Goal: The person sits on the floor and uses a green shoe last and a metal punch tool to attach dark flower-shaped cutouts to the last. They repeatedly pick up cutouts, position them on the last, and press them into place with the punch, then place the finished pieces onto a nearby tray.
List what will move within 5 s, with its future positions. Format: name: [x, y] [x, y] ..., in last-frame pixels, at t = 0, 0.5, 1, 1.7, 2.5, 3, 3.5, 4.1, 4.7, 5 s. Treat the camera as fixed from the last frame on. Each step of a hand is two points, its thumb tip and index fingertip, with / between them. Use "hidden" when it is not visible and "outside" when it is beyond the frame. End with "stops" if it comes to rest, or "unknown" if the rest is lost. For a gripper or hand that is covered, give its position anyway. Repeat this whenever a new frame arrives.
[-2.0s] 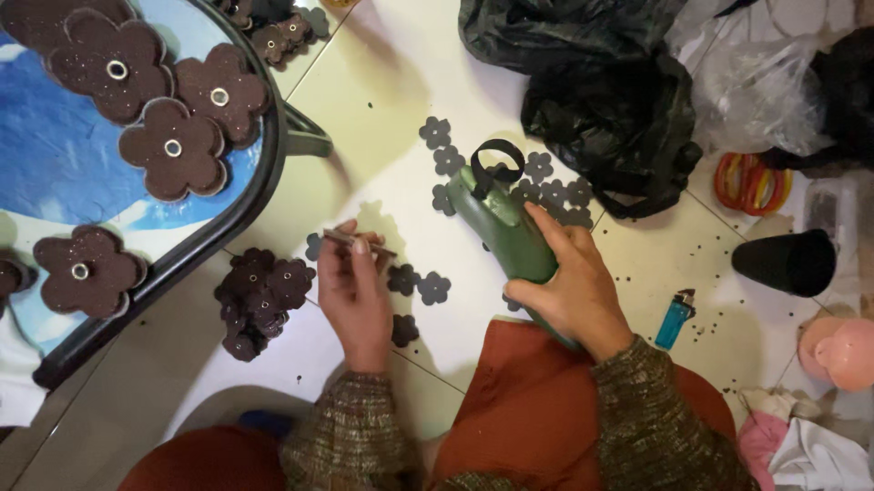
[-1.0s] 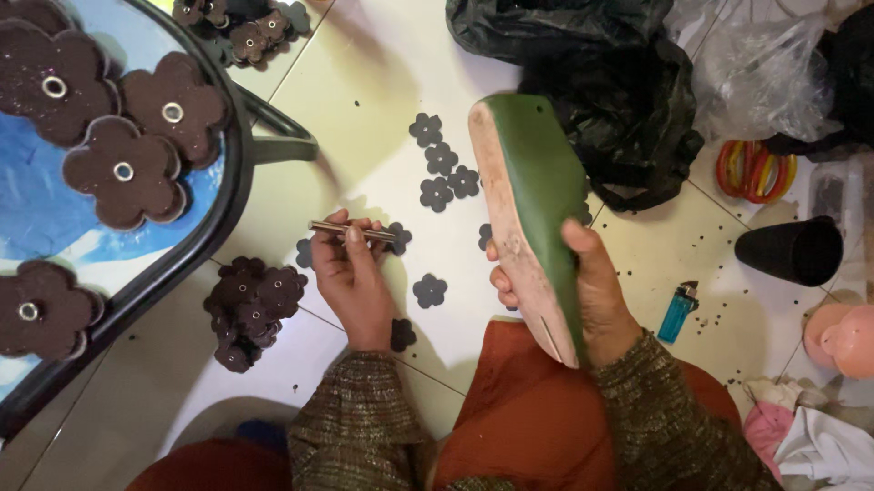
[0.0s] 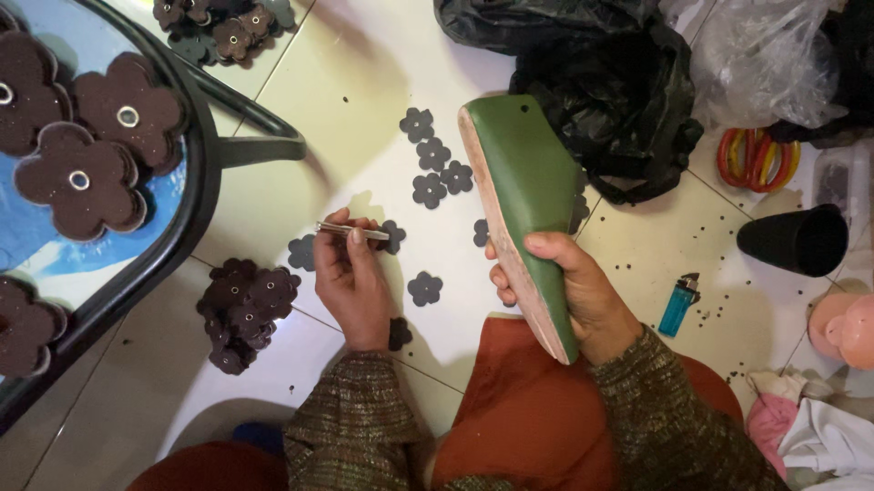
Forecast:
green shoe last: [523, 207] [512, 210] [442, 253] [474, 244] [472, 233] [477, 227] [480, 221] [469, 236] [477, 226] [476, 226]
metal punch tool: [354, 232] [380, 239] [369, 236] [355, 231] [370, 272] [396, 275] [422, 269] [324, 254] [330, 245] [332, 244]
small dark flower cutout: [391, 237] [391, 237] [392, 235] [393, 232] [399, 210] stops
small dark flower cutout: [425, 288] [425, 288] [425, 288] [425, 288] [425, 288] [425, 288] [429, 284] [375, 243] stops
left hand: [356, 234]/[350, 214] [391, 238]/[388, 220] [395, 243]/[391, 222] [354, 234]/[346, 213] [373, 273]/[367, 255] [399, 278]/[395, 256] [431, 285]/[426, 263] [326, 255]/[316, 236] [333, 247]/[323, 230] [334, 247]/[326, 230]
right hand: [534, 237]/[493, 235] [502, 271]/[495, 239] [478, 323]/[495, 233] [489, 312]/[507, 214] [488, 289]/[494, 198] [487, 289]/[508, 196] [487, 286]/[510, 191] [489, 294]/[490, 202] [490, 293]/[504, 196] [488, 294]/[500, 196]

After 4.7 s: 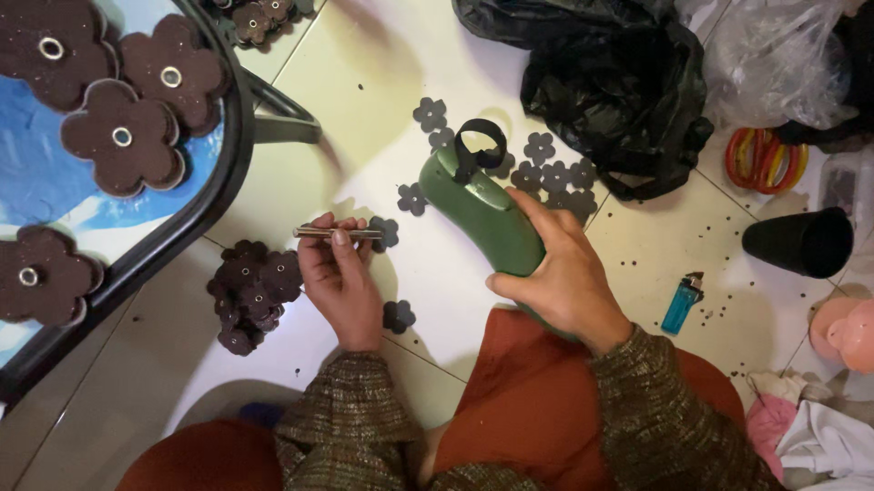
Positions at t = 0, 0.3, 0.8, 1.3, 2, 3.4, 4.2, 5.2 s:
green shoe last: [485, 218] [484, 218] [479, 228] [473, 235] [433, 251] [450, 248] [501, 202] [492, 208]
metal punch tool: [339, 233] [340, 233] [354, 234] [359, 228] hidden [319, 250] [385, 216] [362, 212]
small dark flower cutout: [316, 236] [316, 236] [316, 236] [316, 236] [316, 236] [316, 236] [388, 216] [410, 208]
left hand: [341, 235]/[331, 218] [342, 236]/[335, 218] [363, 235]/[356, 217] [370, 231]/[364, 211] [391, 245]/[381, 219] [321, 248]/[316, 233] [399, 234]/[387, 211] [365, 214]/[358, 199]
right hand: [495, 285]/[512, 190] [494, 286]/[509, 190] [493, 294]/[506, 196] [490, 303]/[499, 201] [461, 324]/[482, 233] [474, 301]/[469, 212] [502, 269]/[525, 180] [496, 273]/[524, 182]

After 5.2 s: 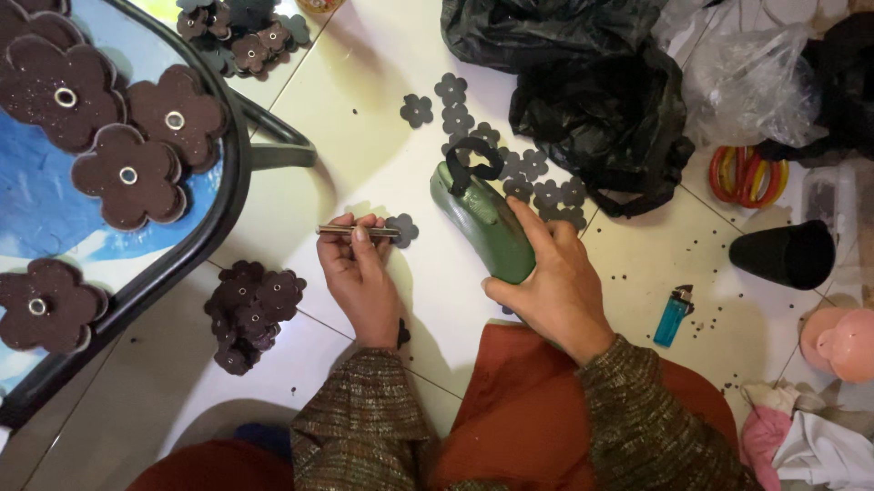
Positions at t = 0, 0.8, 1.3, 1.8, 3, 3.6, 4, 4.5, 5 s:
green shoe last: [485, 225] [484, 226] [476, 233] [480, 232] [468, 246] [496, 225] [492, 226] [490, 227] [486, 232]
metal punch tool: [358, 230] [366, 232] [398, 220] [405, 224] [371, 308] [325, 218] [339, 232] [341, 233] [376, 229]
small dark flower cutout: [403, 331] [403, 331] hidden hidden [384, 339] [374, 232] stops
left hand: [360, 232]/[354, 217] [369, 232]/[364, 218] [402, 228]/[393, 208] [409, 230]/[401, 213] [402, 334]/[369, 319] [340, 222]/[333, 211] [355, 233]/[329, 215] [355, 232]/[328, 216] [385, 238]/[376, 219]
right hand: [490, 289]/[515, 199] [488, 291]/[512, 201] [481, 294]/[509, 203] [486, 309]/[506, 231] [488, 297]/[490, 210] [500, 287]/[524, 199] [498, 290]/[522, 200] stops

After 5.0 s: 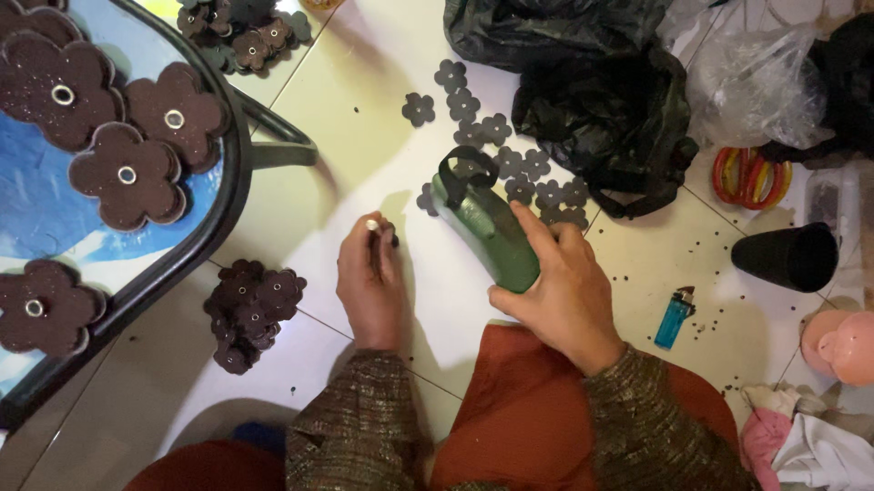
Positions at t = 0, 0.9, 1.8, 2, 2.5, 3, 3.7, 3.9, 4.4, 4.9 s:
green shoe last: [488, 232] [429, 257] [448, 246] [442, 258] [477, 241] [469, 247] [509, 230] [511, 231] [512, 228] [456, 250]
metal punch tool: [377, 228] hidden [320, 273] [330, 260] [359, 214] [362, 220] [345, 245] [344, 249] [363, 242] [338, 248]
small dark flower cutout: hidden hidden hidden hidden [383, 214] [383, 222] [383, 232] [378, 237] [384, 227] [382, 227]
left hand: [385, 237]/[376, 218] [401, 249]/[398, 226] [334, 271]/[323, 258] [349, 261]/[329, 254] [367, 209]/[383, 204] [386, 218]/[382, 214] [379, 234]/[364, 224] [375, 241]/[364, 229] [376, 240]/[364, 222] [373, 240]/[355, 239]
right hand: [496, 293]/[518, 203] [458, 325]/[476, 236] [467, 306]/[469, 218] [464, 314]/[462, 220] [485, 298]/[510, 216] [476, 304]/[492, 218] [528, 256]/[483, 249] [543, 248]/[478, 240] [533, 255]/[484, 247] [476, 308]/[477, 220]

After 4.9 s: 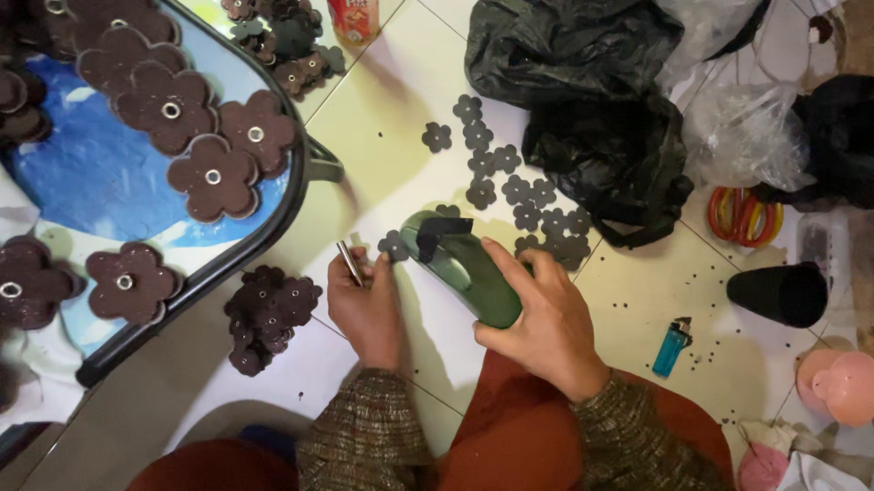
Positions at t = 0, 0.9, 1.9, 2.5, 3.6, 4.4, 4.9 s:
green shoe last: [464, 270] [545, 221] [499, 227] [518, 249] stops
metal punch tool: [351, 263] [396, 244] [249, 352] hidden hidden hidden hidden
small dark flower cutout: [393, 245] [415, 246] hidden hidden hidden hidden hidden
left hand: [384, 257]/[367, 255] [412, 244]/[397, 243] [260, 356]/[275, 351] [266, 328]/[267, 312] [259, 314]/[260, 297] [255, 320]/[257, 304] [259, 319]/[261, 305]
right hand: [481, 327]/[486, 242] [528, 269]/[537, 233] [493, 277]/[527, 206] [337, 280]/[332, 250] [422, 260]/[403, 245] [419, 248]/[424, 223] [422, 240]/[425, 233]

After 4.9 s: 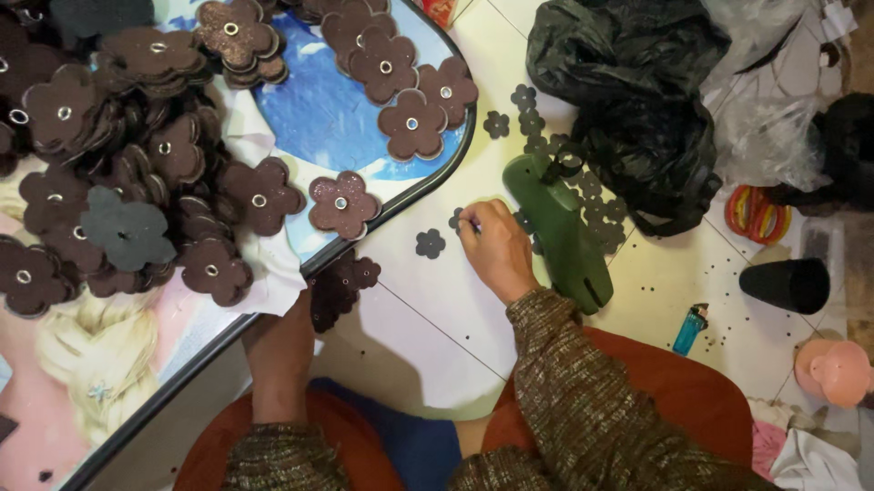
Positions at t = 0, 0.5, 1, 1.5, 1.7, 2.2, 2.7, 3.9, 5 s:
small dark flower cutout: hidden hidden [419, 277] [441, 278] [442, 277] [449, 279] stops
small dark flower cutout: hidden hidden hidden hidden hidden hidden [375, 256] hidden [419, 223]
left hand: [302, 291]/[302, 278] [305, 288]/[306, 264] [303, 290]/[307, 265] [311, 280]/[314, 253] [320, 266]/[310, 254] [305, 287]/[311, 284] [303, 298]/[305, 298] [313, 286]/[316, 281] [311, 292]/[312, 285]
right hand: [462, 223]/[465, 218] [391, 268]/[390, 247] [427, 287]/[425, 277] [448, 281]/[450, 275] [449, 279]/[451, 273] [365, 303]/[347, 276] [381, 261]/[378, 248] [427, 200]/[440, 199] [400, 235]/[406, 220]

